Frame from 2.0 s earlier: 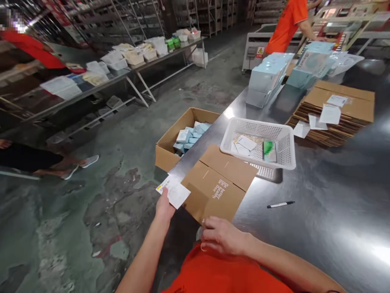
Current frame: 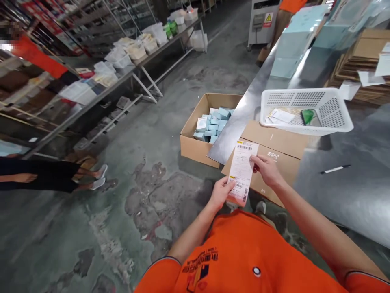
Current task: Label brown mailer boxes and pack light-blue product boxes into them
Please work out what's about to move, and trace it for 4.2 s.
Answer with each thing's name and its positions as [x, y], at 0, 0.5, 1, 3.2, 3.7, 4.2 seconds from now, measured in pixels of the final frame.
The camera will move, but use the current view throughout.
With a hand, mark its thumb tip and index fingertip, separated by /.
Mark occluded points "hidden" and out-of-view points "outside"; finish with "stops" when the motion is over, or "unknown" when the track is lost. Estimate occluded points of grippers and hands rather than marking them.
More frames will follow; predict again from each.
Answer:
strip of shipping labels: [241, 172] [257, 180] [254, 167] [253, 167] [252, 167] [255, 162]
black and white pen: [335, 169] [335, 169] [332, 175] [342, 179] [341, 179] [347, 182]
left hand: [239, 182]/[238, 181] [254, 182]/[253, 187] [254, 154]/[253, 158] [251, 155]/[251, 160] [252, 155]/[252, 159] [250, 157]/[251, 164]
right hand: [249, 156]/[252, 165] [269, 160]/[269, 170] [339, 168]/[344, 170] [345, 173]/[341, 175] [344, 173]/[340, 175] [348, 175]/[347, 178]

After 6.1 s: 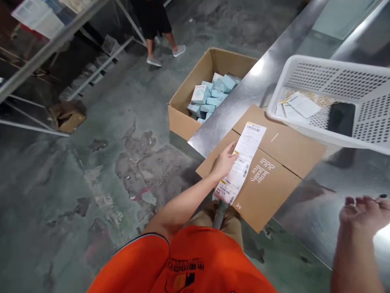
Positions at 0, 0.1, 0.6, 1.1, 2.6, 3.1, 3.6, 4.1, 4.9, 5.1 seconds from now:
strip of shipping labels: [240, 163] [240, 163] [242, 165] [242, 164] [242, 163] [242, 163] [239, 166] [243, 174] [197, 197] [207, 202]
black and white pen: [369, 200] [363, 186] [275, 148] [262, 143] [268, 146] [268, 145] [299, 149] [312, 163] [330, 184] [334, 189]
left hand: [239, 155]/[237, 145] [240, 155]/[237, 145] [239, 155]/[239, 147] [239, 155]/[240, 147] [238, 155]/[240, 147] [239, 155]/[241, 147] [238, 160]/[239, 150] [240, 168]/[237, 172] [198, 176]/[197, 181] [207, 184]/[203, 188]
right hand: [362, 189]/[373, 191] [350, 176]/[366, 178] [262, 142]/[264, 137] [251, 137]/[252, 138] [255, 139]/[255, 139] [255, 139]/[256, 139] [290, 135]/[294, 135] [313, 177]/[320, 167] unknown

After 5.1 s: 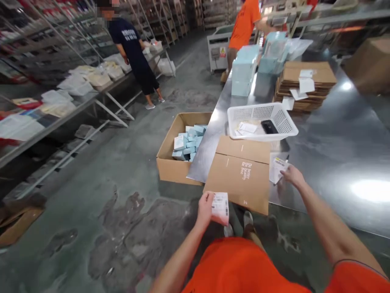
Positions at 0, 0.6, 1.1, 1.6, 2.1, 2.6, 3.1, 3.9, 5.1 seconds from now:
strip of shipping labels: [220, 208] [228, 213] [229, 234] [229, 236] [228, 233] [205, 222] [213, 219] [209, 204] [256, 216]
flat brown mailer box: [239, 173] [239, 173] [239, 173] [239, 173] [239, 173] [239, 173] [239, 173] [239, 173] [334, 191]
white shipping label: hidden hidden hidden hidden hidden hidden hidden [230, 180] [324, 197]
left hand: [214, 193]/[212, 200] [230, 220]/[232, 219] [232, 225]/[232, 222] [234, 224]/[228, 226] [233, 227]/[232, 221] [205, 218]/[218, 211] [205, 210]/[221, 204] [209, 197]/[208, 190] [259, 205]/[252, 203]

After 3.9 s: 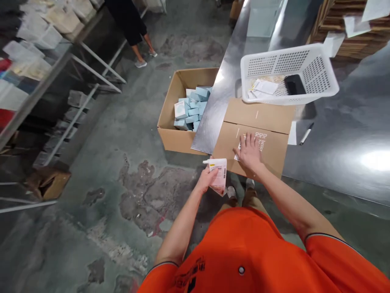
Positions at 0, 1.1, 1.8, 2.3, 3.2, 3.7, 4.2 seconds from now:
strip of shipping labels: [218, 175] [270, 189] [251, 194] [241, 187] [237, 182] [236, 180] [277, 200]
flat brown mailer box: [254, 140] [365, 166] [354, 164] [354, 164] [354, 164] [354, 164] hidden
flat brown mailer box: hidden [253, 142] [253, 142] [253, 142] [253, 142] [256, 146] [364, 164]
white shipping label: [240, 151] [343, 170] [349, 170] [349, 170] [349, 170] [349, 170] hidden
white shipping label: hidden hidden hidden hidden [245, 146] [252, 151] [353, 165]
left hand: [218, 169]/[216, 161] [274, 180]/[265, 176] [251, 184]/[248, 176] [242, 179]/[241, 176] unknown
right hand: [237, 147]/[242, 136] outside [254, 184]/[257, 182] [242, 182]/[246, 186] [245, 142]/[248, 130] [284, 159]/[288, 155] [373, 178]/[382, 174]

